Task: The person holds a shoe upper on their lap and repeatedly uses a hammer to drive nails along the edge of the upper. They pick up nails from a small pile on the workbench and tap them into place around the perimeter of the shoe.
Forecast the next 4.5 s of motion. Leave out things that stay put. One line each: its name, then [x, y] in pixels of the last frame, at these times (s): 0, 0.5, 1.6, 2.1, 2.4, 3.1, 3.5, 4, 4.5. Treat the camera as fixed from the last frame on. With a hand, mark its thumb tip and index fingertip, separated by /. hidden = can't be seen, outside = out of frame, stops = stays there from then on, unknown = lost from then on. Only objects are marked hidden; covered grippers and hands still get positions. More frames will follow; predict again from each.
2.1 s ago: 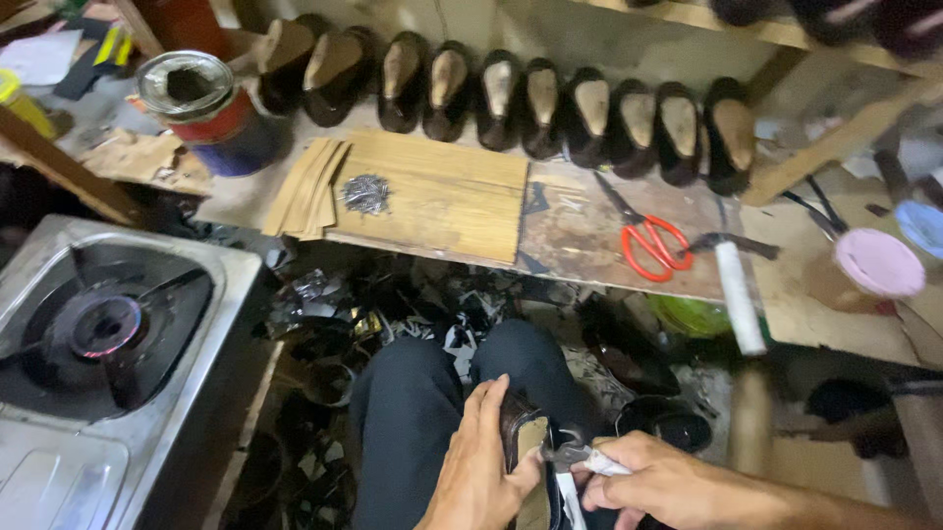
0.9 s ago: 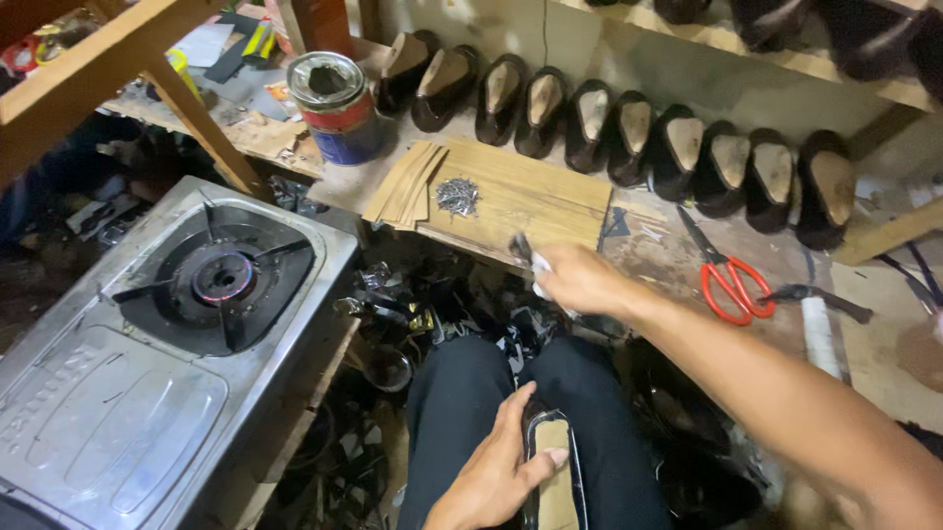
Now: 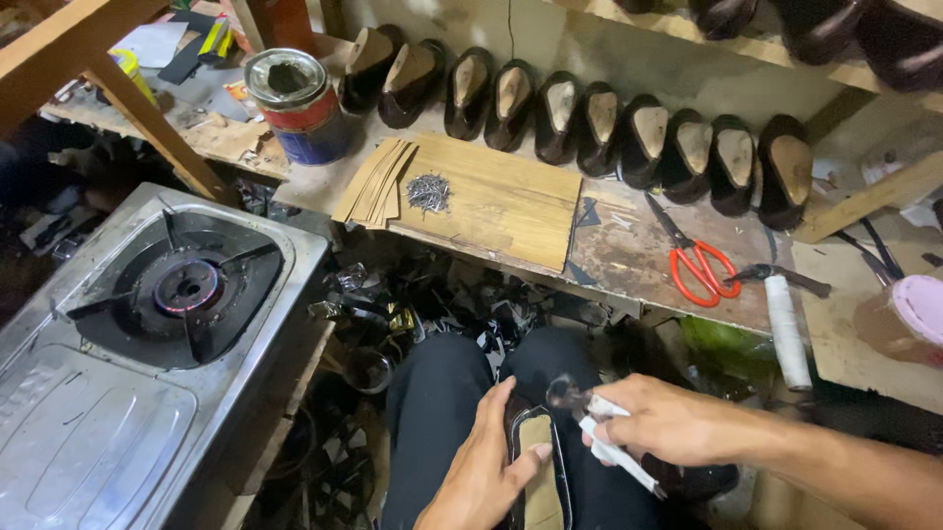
dark brown shoe upper with tan insole: [538, 471] [538, 458] [512, 418] [542, 473] [587, 502] [564, 498] [554, 487] [558, 492] [579, 492]
lasting pincers with white-wrapped handles: [598, 427] [471, 275] [462, 152] [617, 478] [673, 524] [596, 477] [574, 476] [609, 494] [644, 496]
left hand: [542, 449]/[505, 380] [542, 440]/[505, 375] [517, 425]/[487, 362] [551, 465]/[513, 387] [598, 519]/[567, 425] [571, 480]/[534, 396] [552, 469]/[527, 386] [550, 467]/[530, 399] [585, 497]/[569, 412]
right hand: [599, 434]/[596, 441] [489, 285]/[463, 252] [450, 165]/[451, 137] [620, 496]/[603, 504] outside [591, 487]/[580, 445] [568, 473]/[575, 434] [614, 509]/[589, 484] [646, 509]/[639, 512]

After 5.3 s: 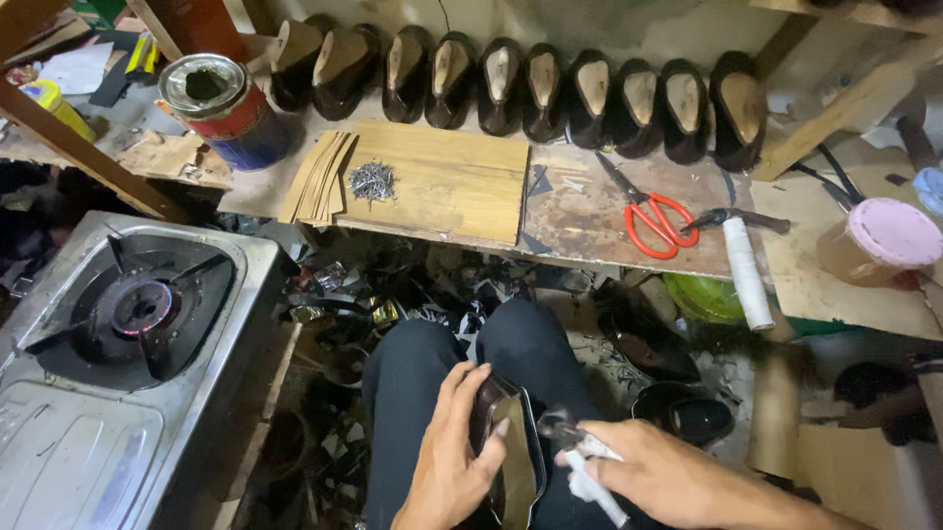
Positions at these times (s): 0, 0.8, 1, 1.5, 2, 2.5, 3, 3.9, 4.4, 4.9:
dark brown shoe upper with tan insole: [510, 453] [516, 457] [504, 455] [494, 462] [516, 468] [533, 459] [520, 449] [506, 468] stops
lasting pincers with white-wrapped handles: [584, 461] [575, 460] [550, 468] [544, 488] [567, 484] [597, 463] [562, 457] [580, 506] [579, 509] [569, 498]
left hand: [503, 428]/[486, 367] [520, 469]/[496, 394] [509, 458]/[482, 395] [490, 463]/[480, 412] [513, 469]/[500, 397] [539, 471]/[529, 395] [521, 444]/[509, 380] [474, 440]/[488, 391] [485, 431]/[477, 391] [474, 386]/[501, 385]
right hand: [597, 470]/[574, 462] [570, 458]/[558, 463] [548, 473]/[530, 447] [534, 503]/[530, 460] [578, 502]/[551, 468] [593, 480]/[564, 470] [550, 464]/[541, 422] [582, 518]/[562, 485] [571, 515]/[560, 481] [573, 504]/[548, 487]

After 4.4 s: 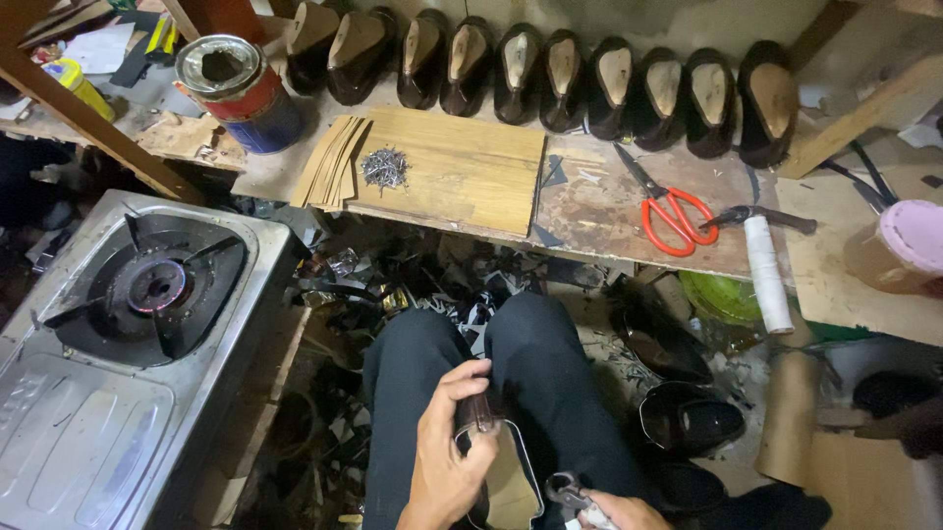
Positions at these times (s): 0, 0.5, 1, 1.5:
dark brown shoe upper with tan insole: [500, 464] [504, 462] [547, 470] [531, 454]
lasting pincers with white-wrapped handles: [581, 508] [570, 498] [604, 482] [580, 456]
left hand: [486, 427]/[479, 386] [477, 381]/[505, 381] [538, 397]/[556, 401] [516, 376]/[529, 394]
right hand: [572, 514]/[562, 479] [574, 505]/[549, 485] [600, 493]/[586, 477] [570, 470]/[558, 441]

